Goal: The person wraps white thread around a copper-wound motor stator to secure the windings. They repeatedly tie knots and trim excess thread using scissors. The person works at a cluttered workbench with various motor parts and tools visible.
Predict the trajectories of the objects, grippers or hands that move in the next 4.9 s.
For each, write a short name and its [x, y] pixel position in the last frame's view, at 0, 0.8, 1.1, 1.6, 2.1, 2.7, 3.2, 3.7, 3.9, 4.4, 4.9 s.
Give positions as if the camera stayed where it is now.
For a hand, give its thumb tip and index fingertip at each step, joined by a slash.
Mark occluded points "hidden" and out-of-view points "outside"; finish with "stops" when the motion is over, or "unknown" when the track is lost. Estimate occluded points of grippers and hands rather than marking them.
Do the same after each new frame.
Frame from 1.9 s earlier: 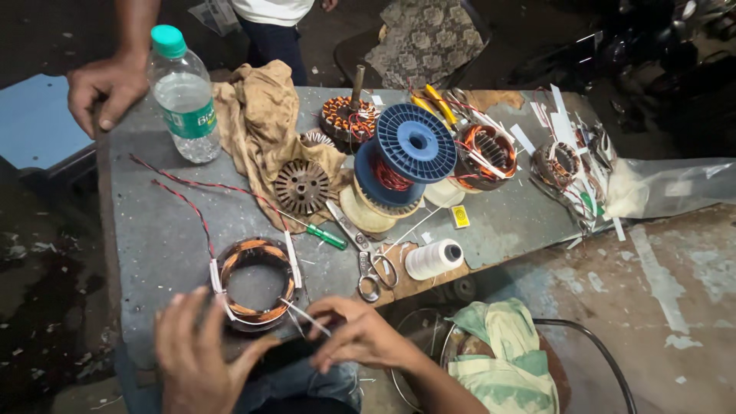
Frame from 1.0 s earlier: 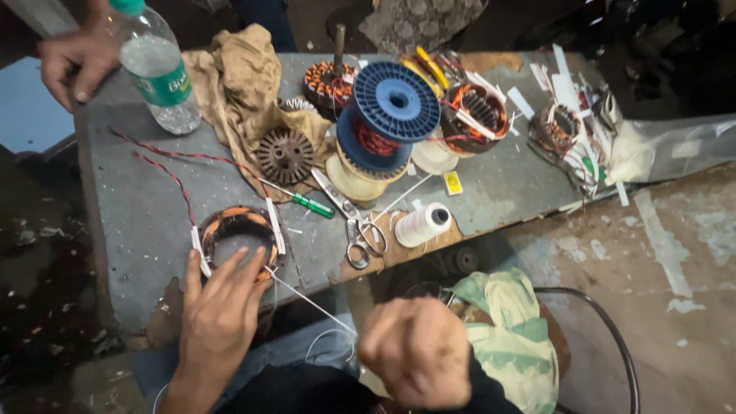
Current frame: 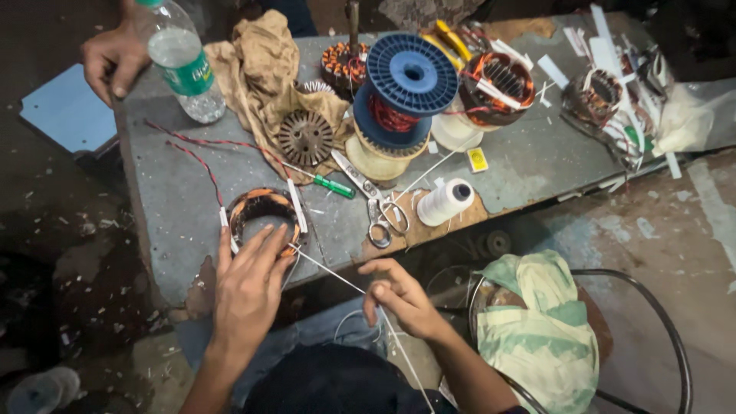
length of white thread: [359, 290] [381, 308] [385, 315] [388, 326] [387, 342] [341, 278] [341, 278] [318, 269] [320, 272] [323, 256] [309, 282]
left hand: [288, 259]/[282, 228] [293, 260]/[285, 231] [290, 262]/[282, 232] [291, 267]/[283, 234] [290, 273]/[287, 246] [301, 269]/[287, 235] [297, 267]/[270, 224] [305, 268]/[301, 236] [299, 271]/[305, 247] [298, 270]/[304, 259] [288, 288]/[292, 279]
right hand: [375, 287]/[361, 270] [415, 345]/[413, 344] [428, 351]/[432, 348] [442, 373]/[439, 365] [452, 393]/[438, 376] [337, 304]/[364, 247] [314, 288]/[334, 240] [330, 290]/[330, 279] [330, 294]/[328, 286] [340, 265]/[337, 271] [330, 301]/[323, 304]

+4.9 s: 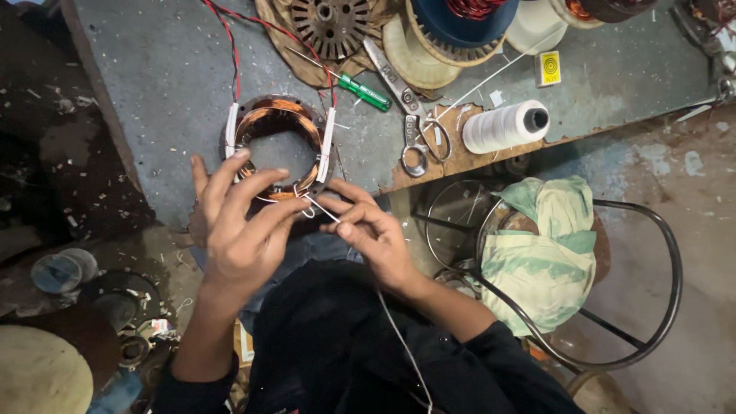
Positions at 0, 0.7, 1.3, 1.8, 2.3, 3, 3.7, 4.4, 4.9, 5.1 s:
length of white thread: [324, 210] [306, 223] [292, 192] [290, 193] [326, 244] [306, 264] [290, 286] [285, 300] [288, 304] [295, 296]
thin wire needle: [340, 163] [340, 163] hidden hidden [299, 195] [297, 188] [301, 196] [305, 191] [301, 186] [301, 186]
left hand: [298, 210]/[304, 203] [306, 221]/[301, 214] [289, 207]/[273, 188] [294, 222]/[285, 218] [315, 223]/[314, 215] [321, 225]/[323, 219] [312, 232]/[319, 217] [308, 226]/[316, 219] [305, 219]/[314, 214] [300, 219]/[311, 213]
right hand: [345, 228]/[336, 229] [322, 252]/[323, 237] [319, 193]/[309, 177] [321, 165]/[321, 148] [275, 150]/[319, 189] [239, 137]/[298, 173] [331, 185]/[334, 172] [328, 175]/[324, 164] [321, 169]/[318, 160] [323, 169]/[323, 159]

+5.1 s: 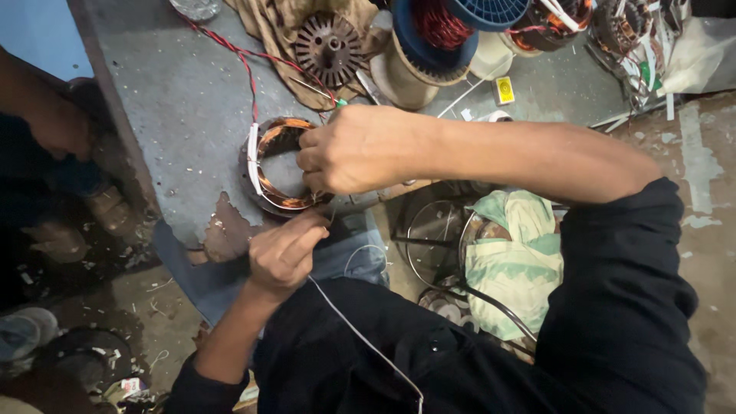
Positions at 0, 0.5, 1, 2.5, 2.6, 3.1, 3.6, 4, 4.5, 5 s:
length of white thread: [322, 296] [318, 305] [326, 270] [321, 227] [321, 220] [316, 219] [313, 215] [331, 233] [325, 237] [340, 247]
thin wire needle: [314, 198] [309, 196] [310, 198] [347, 181] stops
left hand: [308, 234]/[321, 225] [311, 230]/[320, 226] [309, 235]/[317, 228] [313, 257]/[259, 241] [315, 255]/[262, 239] [306, 231]/[292, 214] [288, 214]/[281, 209] [301, 213]/[290, 194] [301, 217]/[295, 211] [311, 219]/[296, 194]
right hand: [334, 181]/[333, 171] [323, 181]/[324, 170] [328, 179]/[323, 169] [321, 221]/[320, 208] [321, 221]/[323, 210] [325, 223]/[317, 222] [331, 222]/[329, 215] [334, 231]/[327, 215] [337, 245]/[322, 226] [381, 224]/[359, 237]

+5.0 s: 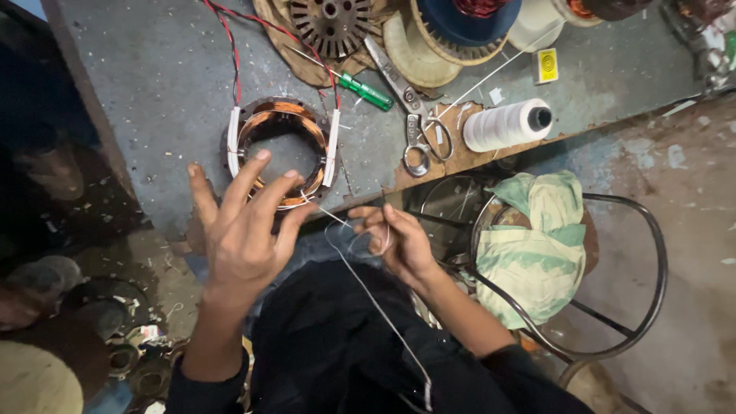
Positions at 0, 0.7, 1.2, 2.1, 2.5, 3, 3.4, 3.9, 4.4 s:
copper-wound stator with white sleeves and red leads: [282, 151] [273, 154] [281, 163] [295, 178] [287, 154] [277, 149] stops
length of white thread: [343, 230] [345, 272] [368, 202] [335, 227] [329, 228] [342, 187] [339, 193] [350, 225] [376, 277]
left hand: [307, 206]/[288, 181] [295, 210]/[183, 132] [303, 220]/[238, 146] [328, 229]/[293, 171] [293, 206]/[242, 118] [297, 210]/[225, 152] [298, 189]/[216, 143] [310, 203]/[295, 185] [297, 202]/[290, 196]
right hand: [388, 208]/[363, 221] [487, 371]/[460, 369] [441, 190]/[441, 182] [377, 200]/[360, 187] [345, 216]/[315, 214] [362, 222]/[359, 217] [359, 227]/[357, 222] [408, 292]/[401, 291] [499, 358]/[472, 367]

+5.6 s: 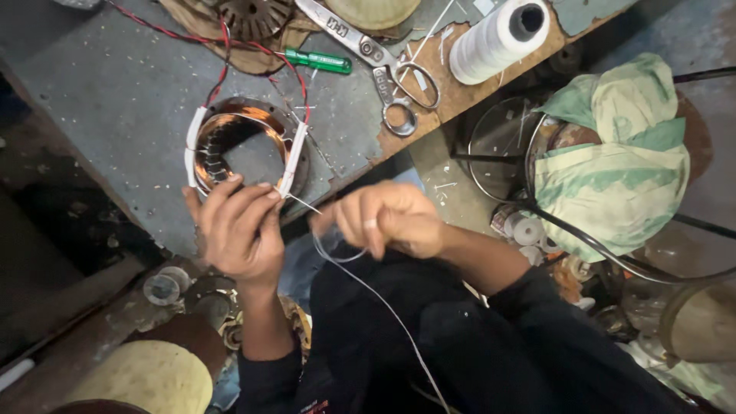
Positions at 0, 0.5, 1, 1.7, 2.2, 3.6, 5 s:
copper-wound stator with white sleeves and red leads: [245, 154] [251, 155] [255, 160] [253, 159] [252, 146] [255, 143] [256, 141]
length of white thread: [325, 236] [324, 193] [315, 196] [314, 191] [324, 196] [365, 276] [365, 276]
metal scissors: [375, 58] [375, 58] [375, 58] [375, 58] [375, 58] [443, 123] [414, 164]
left hand: [280, 196]/[277, 197] [275, 207]/[284, 200] [281, 208]/[287, 210] [301, 200]/[293, 194] [295, 197]/[285, 186] [302, 186]/[293, 182] [303, 185]/[294, 183]
right hand: [352, 222]/[343, 226] [313, 209]/[308, 201] [339, 207]/[332, 203] [338, 195]/[330, 196] [335, 197]/[329, 199] [474, 171]/[463, 113] [454, 192]/[430, 143]

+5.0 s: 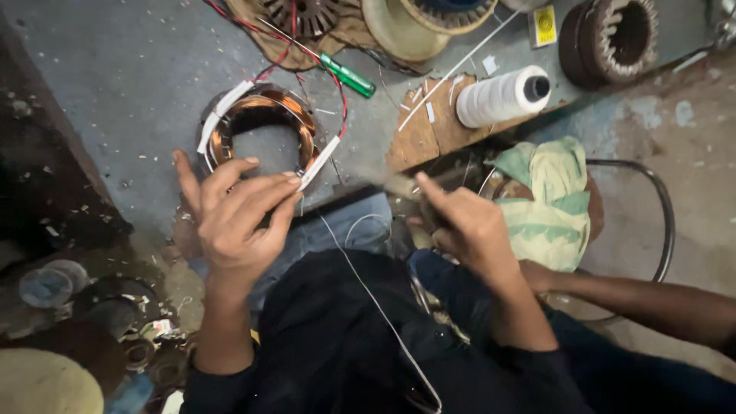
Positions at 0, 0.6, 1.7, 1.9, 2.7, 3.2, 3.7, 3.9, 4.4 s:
copper-wound stator with white sleeves and red leads: [261, 137] [259, 137] [275, 142] stops
metal scissors: [403, 190] [414, 62] stops
left hand: [297, 190]/[293, 186] [296, 189]/[294, 182] [316, 192]/[291, 169] [324, 194]/[294, 167] [316, 192]/[308, 172] [312, 197]/[312, 179] [319, 193]/[292, 173] [317, 191]/[301, 168] [313, 189]/[309, 168]
right hand: [432, 222]/[423, 174] [331, 191]/[321, 164] [458, 133]/[463, 128] [399, 104]/[394, 97] [354, 125]/[320, 104] [335, 118]/[291, 103] [352, 105]/[317, 95] [359, 108]/[326, 101] [348, 146]/[318, 124]

